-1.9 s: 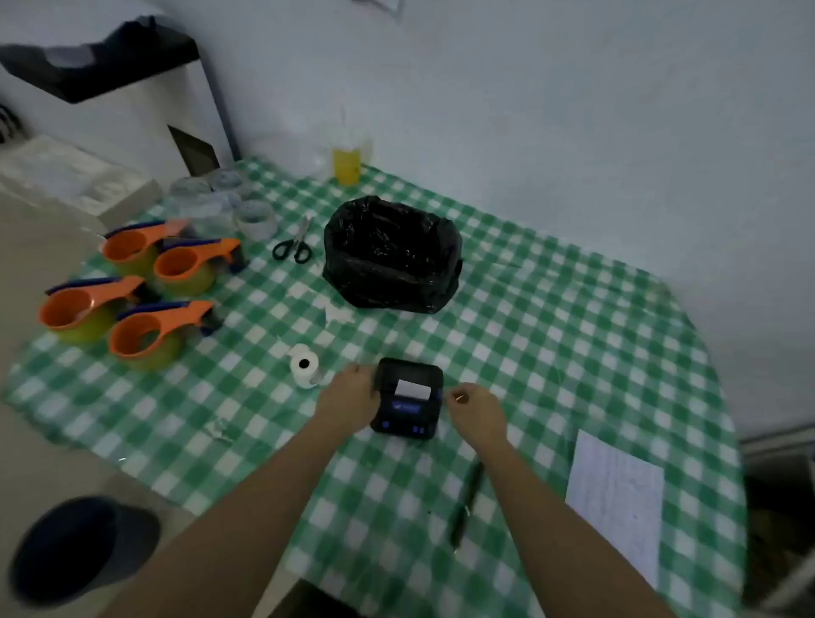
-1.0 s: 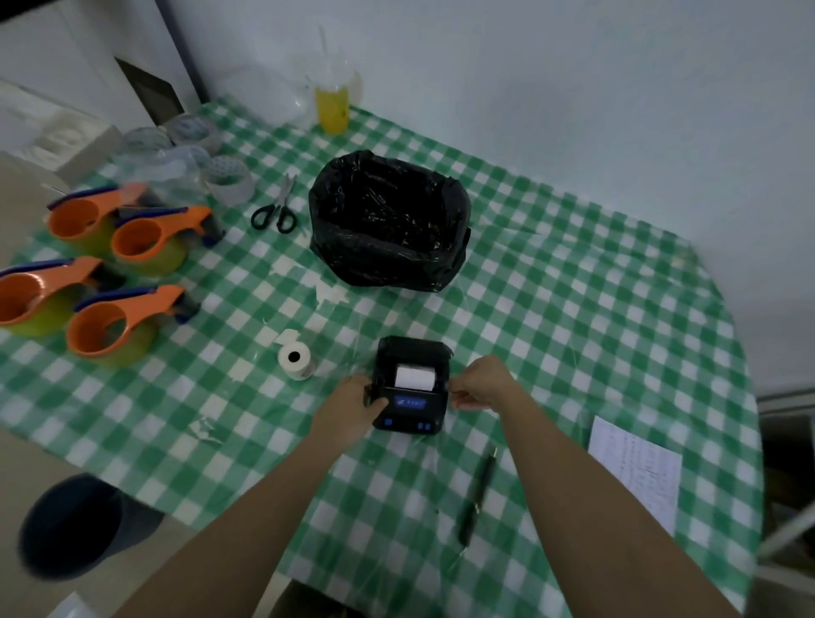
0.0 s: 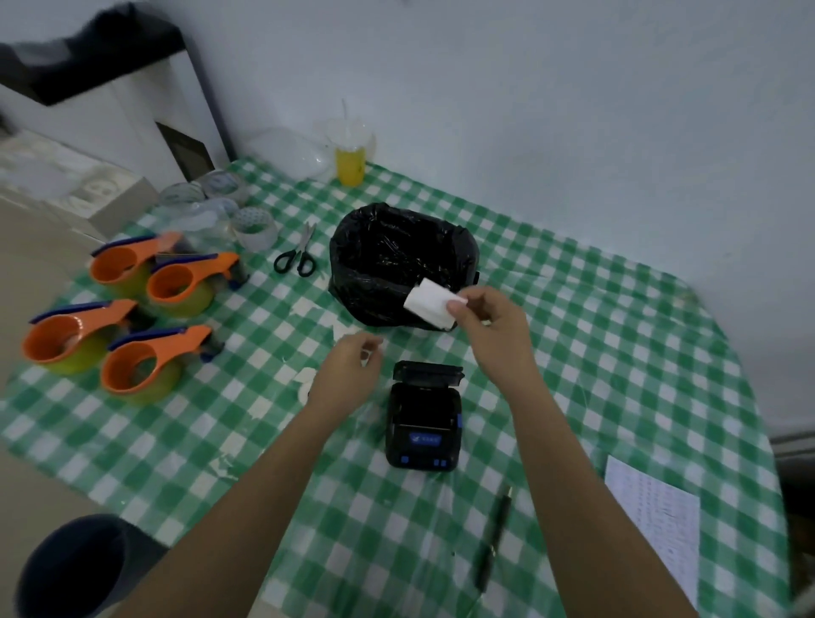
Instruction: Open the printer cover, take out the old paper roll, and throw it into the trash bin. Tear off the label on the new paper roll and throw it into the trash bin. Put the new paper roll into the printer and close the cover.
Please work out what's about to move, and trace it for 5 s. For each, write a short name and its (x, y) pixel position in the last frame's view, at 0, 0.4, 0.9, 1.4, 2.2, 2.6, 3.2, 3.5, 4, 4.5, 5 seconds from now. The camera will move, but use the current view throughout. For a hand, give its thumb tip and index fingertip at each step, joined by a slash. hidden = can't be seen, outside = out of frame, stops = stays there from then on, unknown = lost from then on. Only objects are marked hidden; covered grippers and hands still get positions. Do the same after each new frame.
small used white paper roll: (434, 303) (404, 265) (391, 264) stops
full white paper roll: (306, 392) (306, 392) (316, 396) (392, 371) (393, 343) (372, 308) (384, 313) (377, 318) (390, 346) (414, 389) (433, 403)
small red-edged label: hidden hidden hidden (410, 364) (438, 311) (445, 254) (428, 271) (418, 285) stops
left hand: (379, 348)/(380, 337) (347, 307)/(345, 299) (322, 412)/(313, 380) (395, 380)/(394, 351) (391, 348)/(389, 335) (376, 311)/(370, 303) (387, 317)/(381, 306) (378, 319)/(380, 308) (391, 338)/(398, 343) (425, 385)/(429, 383) (395, 370)/(397, 376)
right hand: (450, 301)/(450, 305) (410, 263)/(419, 245) (390, 373)/(386, 358) (415, 357)/(405, 350) (451, 313)/(443, 305) (435, 249)/(431, 255) (442, 282)/(426, 267) (403, 286)/(394, 284) (381, 371)/(406, 335) (420, 408)/(429, 356) (434, 418)/(446, 390)

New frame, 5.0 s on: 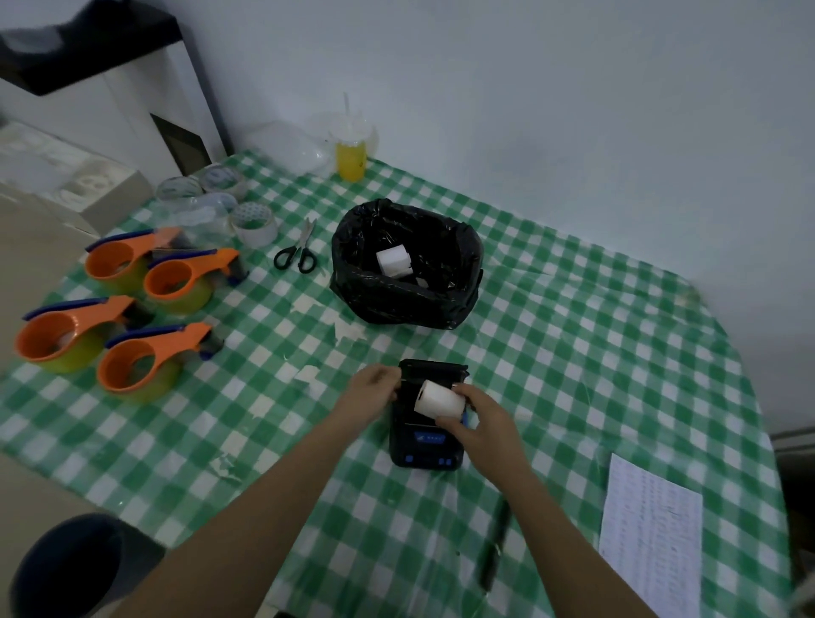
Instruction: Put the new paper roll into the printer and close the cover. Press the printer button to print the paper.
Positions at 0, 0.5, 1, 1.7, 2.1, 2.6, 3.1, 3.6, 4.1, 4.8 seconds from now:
full white paper roll: (439, 403) (429, 405) (423, 405) hidden hidden hidden hidden hidden hidden hidden
left hand: (401, 368)/(402, 375) (406, 373)/(410, 349) (407, 373)/(414, 353) (397, 429)/(412, 406) (409, 443)/(418, 396) (409, 441)/(420, 397) (408, 457)/(391, 404) stops
right hand: (440, 417)/(452, 389) (431, 410)/(437, 384) (438, 430)/(437, 418) (445, 431)/(445, 431) (455, 444)/(444, 411) (443, 448)/(442, 414) (451, 445)/(464, 414) stops

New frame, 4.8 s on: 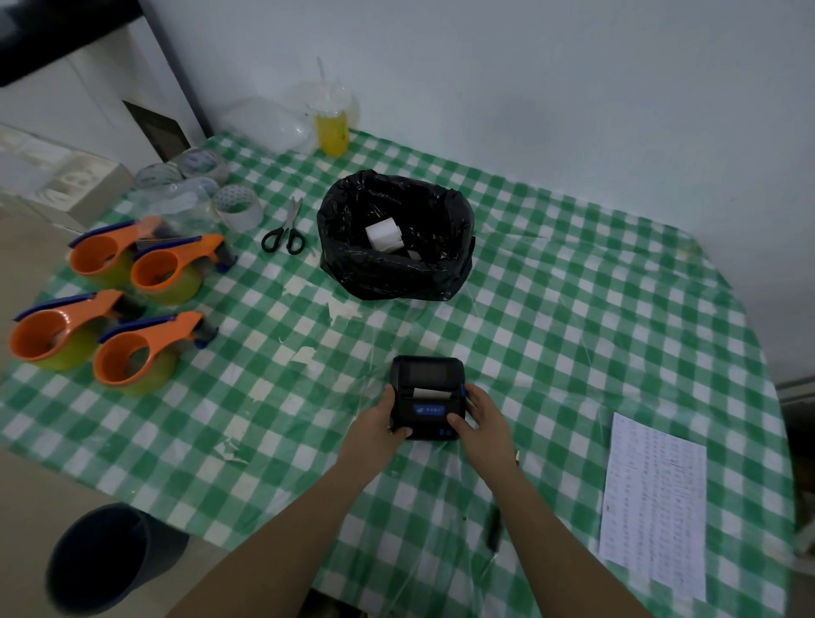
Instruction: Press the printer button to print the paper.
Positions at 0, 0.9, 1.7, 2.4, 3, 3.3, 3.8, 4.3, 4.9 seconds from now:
right hand: (452, 419)/(463, 387) (452, 418)/(464, 386) (453, 418)/(465, 387) (453, 420)/(464, 387) (451, 434)/(462, 403) (451, 430)/(459, 405) (452, 432)/(460, 405) (460, 433)/(464, 404) (462, 433)/(466, 405)

